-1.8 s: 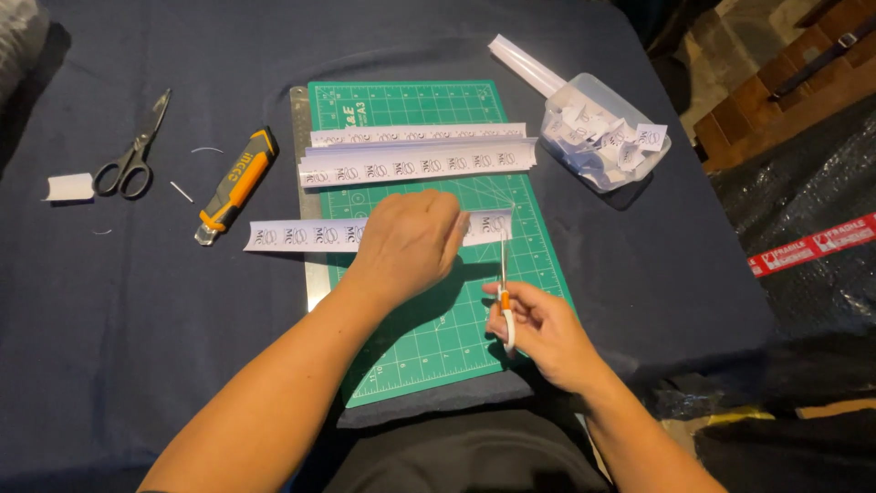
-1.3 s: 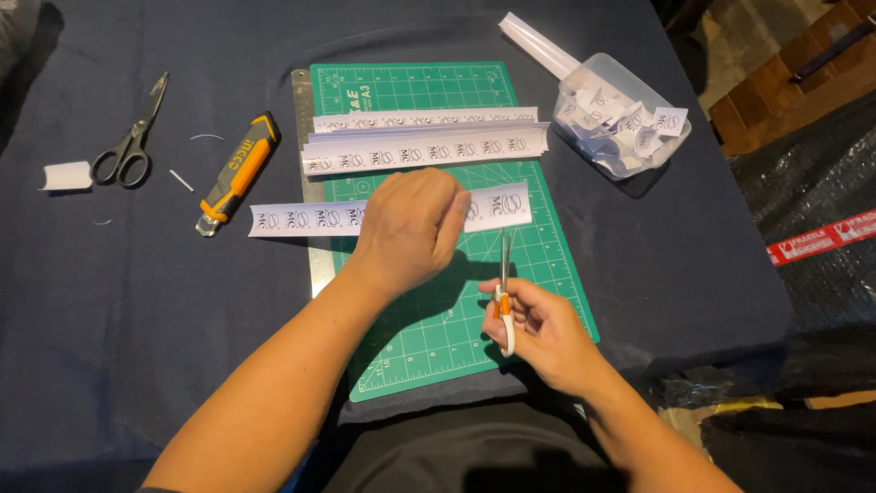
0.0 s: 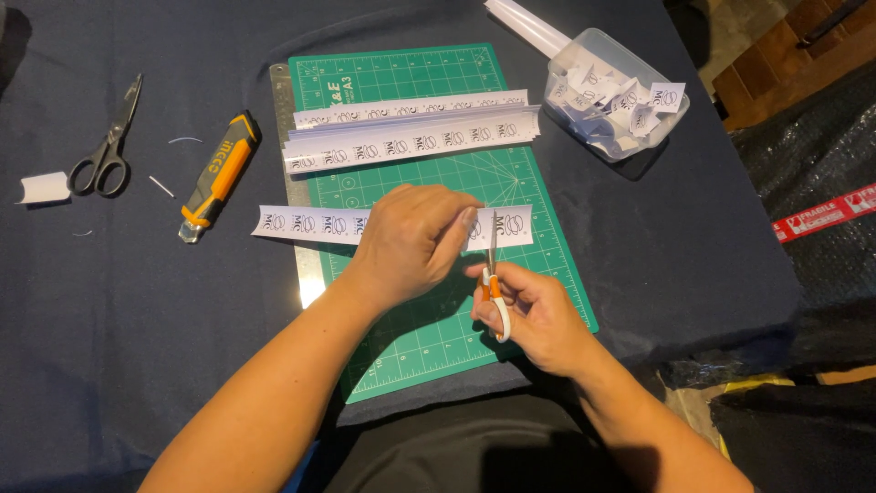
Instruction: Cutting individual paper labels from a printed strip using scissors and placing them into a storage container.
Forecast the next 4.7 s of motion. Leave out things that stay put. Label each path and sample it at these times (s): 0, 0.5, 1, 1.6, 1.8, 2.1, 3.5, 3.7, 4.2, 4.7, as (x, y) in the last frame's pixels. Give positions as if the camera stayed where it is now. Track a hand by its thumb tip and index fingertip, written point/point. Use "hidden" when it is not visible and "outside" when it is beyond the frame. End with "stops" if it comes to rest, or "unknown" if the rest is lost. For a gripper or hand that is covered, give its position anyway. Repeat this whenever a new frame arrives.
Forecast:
orange and white scissors: (493, 278) (491, 278) (488, 276) (488, 275) (490, 275) (527, 236) (490, 272) stops
printed paper label strip: (393, 227) (392, 227) (392, 226) (391, 226) (371, 227) (380, 231) (406, 225) stops
left hand: (472, 207)/(483, 208) (471, 208)/(481, 210) (469, 209)/(477, 211) (468, 208)/(478, 213) (468, 210)/(477, 215) (487, 228)/(480, 231) (468, 210)/(452, 233) stops
right hand: (477, 307)/(467, 274) (476, 305)/(466, 273) (474, 304)/(469, 273) (472, 302)/(470, 276) (473, 302)/(471, 277) (498, 254)/(501, 230) (475, 296)/(471, 271) stops

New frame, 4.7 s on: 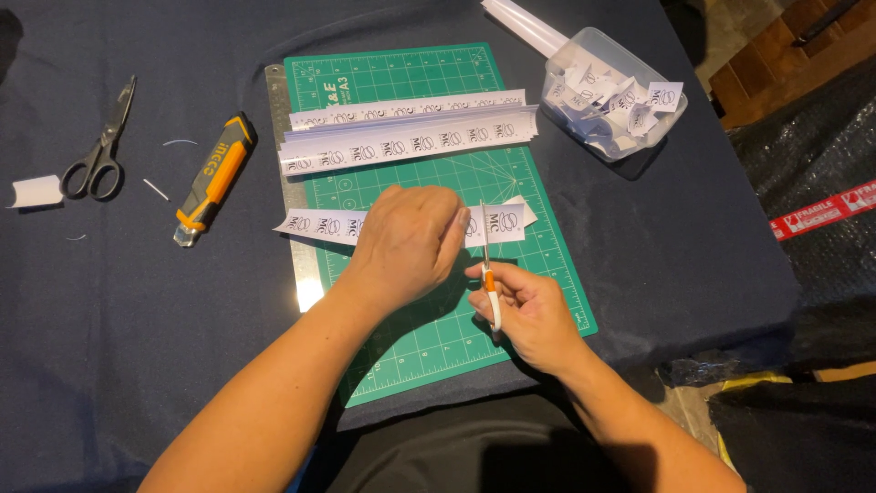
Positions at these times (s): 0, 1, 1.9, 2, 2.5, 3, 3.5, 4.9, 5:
orange and white scissors: (489, 273) (519, 243) (506, 266) (508, 265) (480, 269) (482, 266) (480, 267) (523, 225) (536, 215)
printed paper label strip: (402, 227) (386, 230) (380, 225) (375, 224) (388, 230) (389, 231) (390, 229) (393, 236) (412, 230)
left hand: (461, 209)/(450, 233) (470, 217)/(453, 237) (441, 195)/(431, 217) (439, 189)/(428, 213) (447, 207)/(437, 224) (446, 209)/(442, 224) (448, 206)/(440, 223) (466, 218)/(455, 235) (460, 214)/(451, 226)
right hand: (472, 299)/(470, 274) (495, 261)/(492, 241) (488, 287)/(478, 269) (490, 282)/(479, 266) (465, 292)/(459, 271) (465, 288)/(460, 270) (465, 290)/(463, 268) (484, 242)/(498, 215) (499, 229)/(514, 205)

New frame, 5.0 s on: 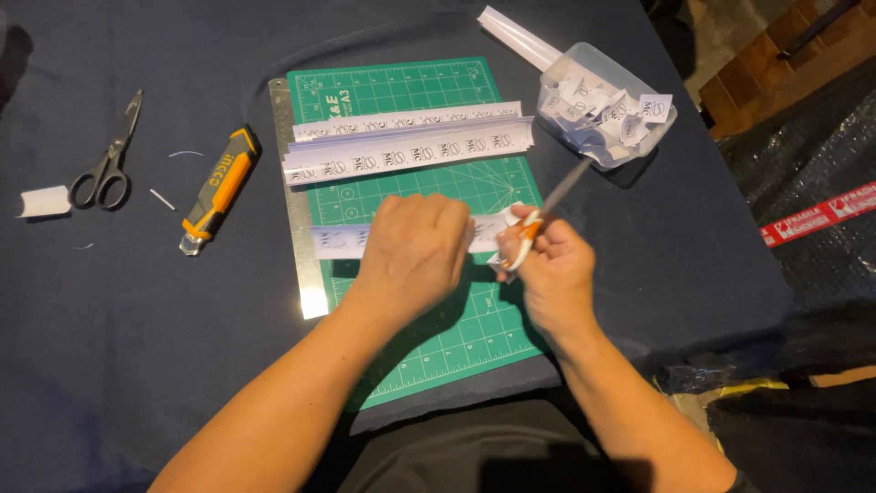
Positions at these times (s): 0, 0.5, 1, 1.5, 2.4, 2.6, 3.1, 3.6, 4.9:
orange and white scissors: (534, 223) (503, 278) (491, 278) (491, 278) (487, 277) (487, 277) (501, 270) (546, 229) (491, 281)
printed paper label strip: (413, 238) (412, 226) (428, 234) (429, 234) (427, 233) (427, 233) (410, 236) (448, 232) (452, 237)
left hand: (461, 222)/(451, 234) (441, 205)/(434, 227) (452, 215)/(445, 233) (453, 211)/(446, 232) (452, 211)/(445, 232) (452, 209)/(445, 232) (453, 211)/(446, 232) (450, 214)/(442, 231) (457, 216)/(452, 241)
right hand: (498, 237)/(512, 214) (486, 302)/(478, 279) (473, 298)/(469, 279) (473, 301)/(469, 279) (469, 300)/(469, 281) (469, 300)/(470, 280) (476, 287)/(478, 271) (520, 244)/(522, 225) (473, 305)/(469, 287)

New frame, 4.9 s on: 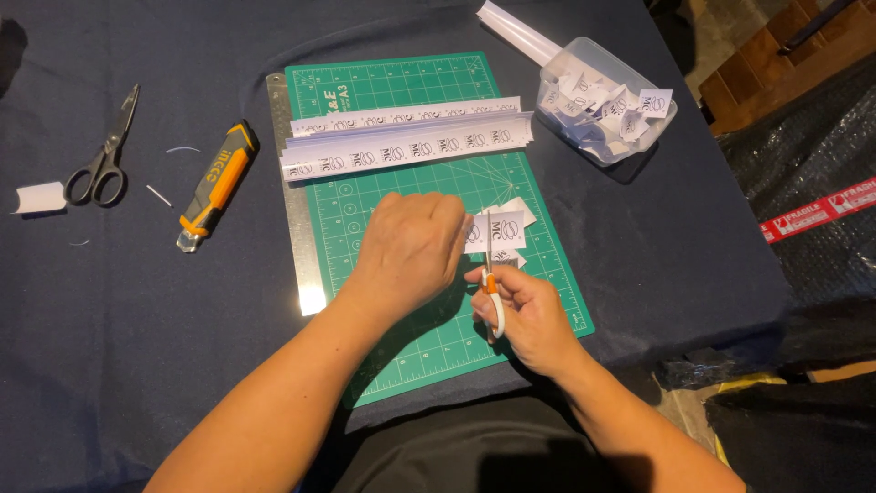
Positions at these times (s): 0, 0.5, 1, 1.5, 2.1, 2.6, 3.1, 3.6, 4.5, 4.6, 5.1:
orange and white scissors: (490, 277) (489, 278) (488, 278) (544, 223) (494, 278) (494, 277) (492, 277) (491, 277) (553, 219) (551, 219) (496, 277)
printed paper label strip: (452, 231) (452, 231) (432, 232) (461, 231) (468, 227) (472, 233) (471, 230) (470, 230) (483, 230) (481, 220) (485, 228)
left hand: (456, 211)/(451, 236) (455, 211)/(450, 235) (457, 212)/(450, 235) (466, 216)/(451, 233) (454, 210)/(444, 230) (459, 215)/(452, 232) (453, 212)/(451, 234) (454, 211)/(449, 233) (462, 222)/(469, 209) (457, 216)/(465, 202) (468, 218)/(476, 211)
right hand: (472, 300)/(469, 282) (469, 301)/(468, 281) (469, 303)/(470, 283) (509, 233)/(520, 211) (478, 300)/(474, 280) (476, 299)/(472, 281) (473, 298)/(472, 280) (471, 300)/(473, 282) (518, 228)/(528, 207) (523, 233)/(524, 216) (477, 298)/(473, 275)

